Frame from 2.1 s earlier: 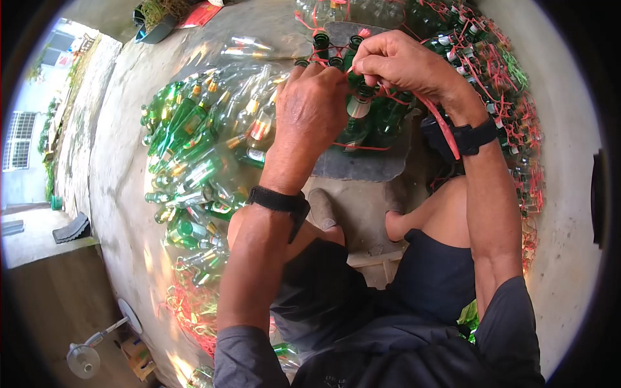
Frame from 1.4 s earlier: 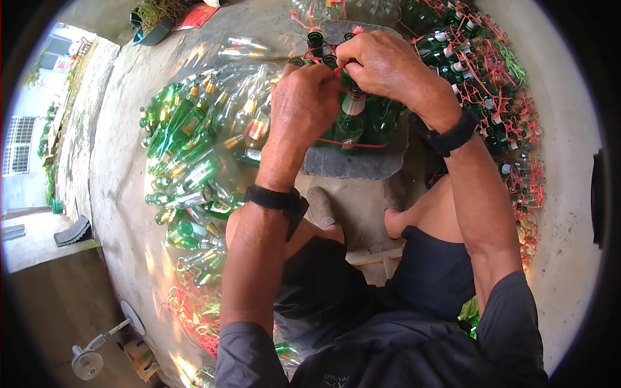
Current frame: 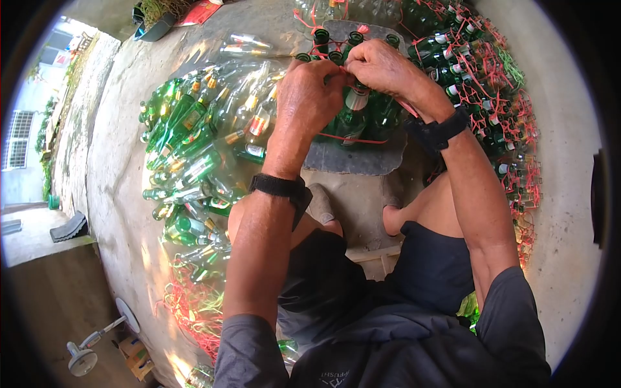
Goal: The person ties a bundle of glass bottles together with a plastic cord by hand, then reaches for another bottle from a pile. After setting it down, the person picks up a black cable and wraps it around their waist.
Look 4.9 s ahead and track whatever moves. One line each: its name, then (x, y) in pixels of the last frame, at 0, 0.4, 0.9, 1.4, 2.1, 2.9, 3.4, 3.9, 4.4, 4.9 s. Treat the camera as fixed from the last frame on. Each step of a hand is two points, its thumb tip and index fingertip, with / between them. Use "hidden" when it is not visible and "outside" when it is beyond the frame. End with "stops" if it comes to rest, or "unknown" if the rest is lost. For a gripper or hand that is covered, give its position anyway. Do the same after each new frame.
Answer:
right hand: (353, 67)/(359, 73) (354, 70)/(352, 74) (351, 68)/(350, 66) (344, 70)/(343, 63) (351, 68)/(341, 56) (351, 67)/(344, 56) (351, 69)/(344, 55) (349, 70)/(342, 55) stops

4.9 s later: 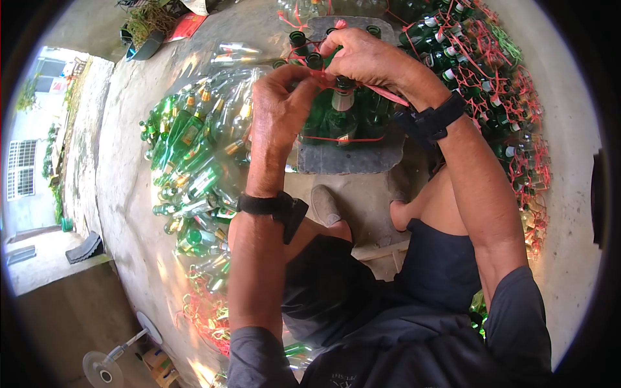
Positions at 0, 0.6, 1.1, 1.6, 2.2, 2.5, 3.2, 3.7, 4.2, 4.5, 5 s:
red plastic cord: (327, 77) (325, 77) (325, 76) (324, 76) (320, 78) (320, 77) (320, 77) (316, 77) stops
right hand: (328, 76)/(320, 60) (329, 72)/(320, 63) (328, 73)/(322, 56) (327, 70)/(319, 54) (335, 67)/(322, 55) (329, 69)/(322, 55) (335, 70)/(330, 59) (332, 73)/(328, 75) stops

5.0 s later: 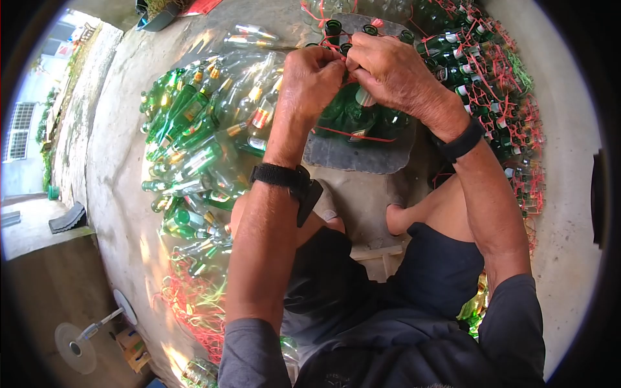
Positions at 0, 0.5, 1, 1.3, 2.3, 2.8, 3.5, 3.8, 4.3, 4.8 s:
red plastic cord: (345, 64) (347, 66) (353, 74) (355, 76) (362, 80) stops
left hand: (343, 61)/(343, 62) (345, 61)/(344, 62) (347, 64)/(345, 61) (348, 68)/(349, 62) stops
right hand: (356, 67)/(361, 66) (358, 69)/(363, 63) (362, 73)/(364, 65) (365, 71)/(368, 66) (377, 87)/(377, 81) (372, 103)/(375, 102) (366, 77)/(358, 105) (362, 86)/(357, 105) (354, 102)/(359, 124) (352, 110)/(358, 128)

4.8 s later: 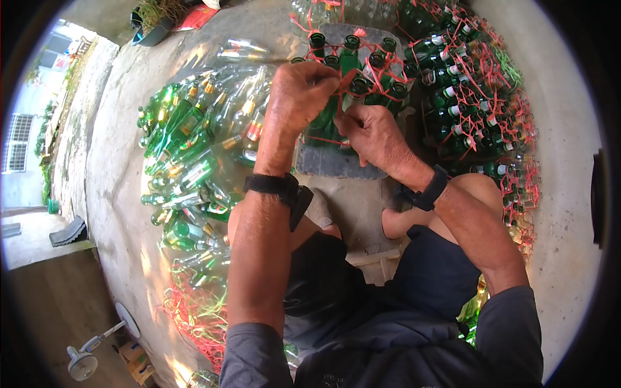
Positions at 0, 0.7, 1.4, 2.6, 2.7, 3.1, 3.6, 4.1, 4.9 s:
right hand: (337, 119)/(344, 135) (369, 61)/(361, 61) (359, 68)/(346, 75) (341, 74)/(341, 66) (342, 73)/(342, 65) (346, 69)/(346, 63) (345, 63)/(339, 57) (340, 63)/(332, 58) (333, 54)/(329, 50)

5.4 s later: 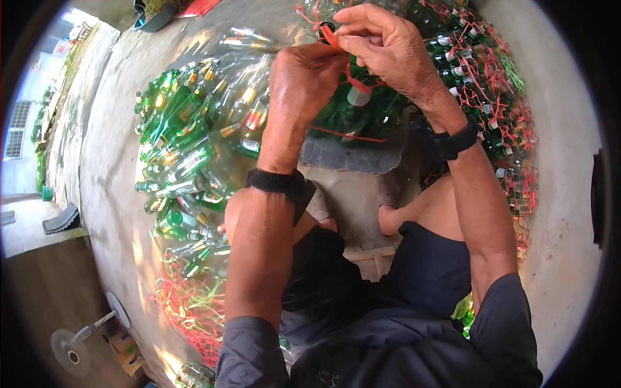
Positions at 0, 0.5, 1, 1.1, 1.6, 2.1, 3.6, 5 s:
red plastic cord: (345, 58) (343, 72) (337, 56) (339, 56) (334, 59) (339, 62) (350, 63) (350, 63)
left hand: (342, 59)/(340, 52) (342, 56)/(340, 56) (327, 57)/(322, 49) (326, 56)/(324, 51) (316, 52)/(312, 47) (318, 57)/(312, 52) (273, 160)/(272, 150) (285, 177)/(284, 166)
right hand: (343, 34)/(338, 20) (491, 2)/outside (558, 166)/(557, 153) (556, 196)/(554, 183) (512, 277)/(510, 272) (434, 321)/(436, 318) (429, 279)/(430, 272) (434, 312)/(434, 306)

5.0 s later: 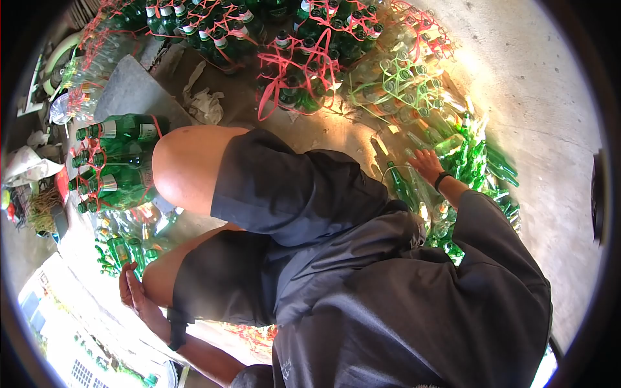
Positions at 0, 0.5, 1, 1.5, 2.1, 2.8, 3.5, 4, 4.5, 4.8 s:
light green plastic cord: (392, 169) (392, 169) (392, 169) (389, 167) (383, 120) (388, 92) (395, 86) (403, 78) (408, 77) (411, 68)
left hand: (128, 276)/(131, 264) (127, 273)/(130, 262) (127, 274)/(129, 263) (127, 275)/(128, 265) (127, 275)/(129, 264) (127, 273)/(128, 263) (138, 292)/(137, 281) (153, 292)/(151, 283) (157, 288)/(155, 280) (159, 286)/(155, 279)
right hand: (417, 165)/(411, 160) (417, 166)/(412, 162) (414, 168)/(411, 164) (398, 174)/(393, 170) (393, 131)/(393, 126) (396, 99)/(394, 71) (403, 98)/(401, 70) (411, 81)/(411, 70) (414, 75)/(415, 74) (420, 66)/(421, 62)

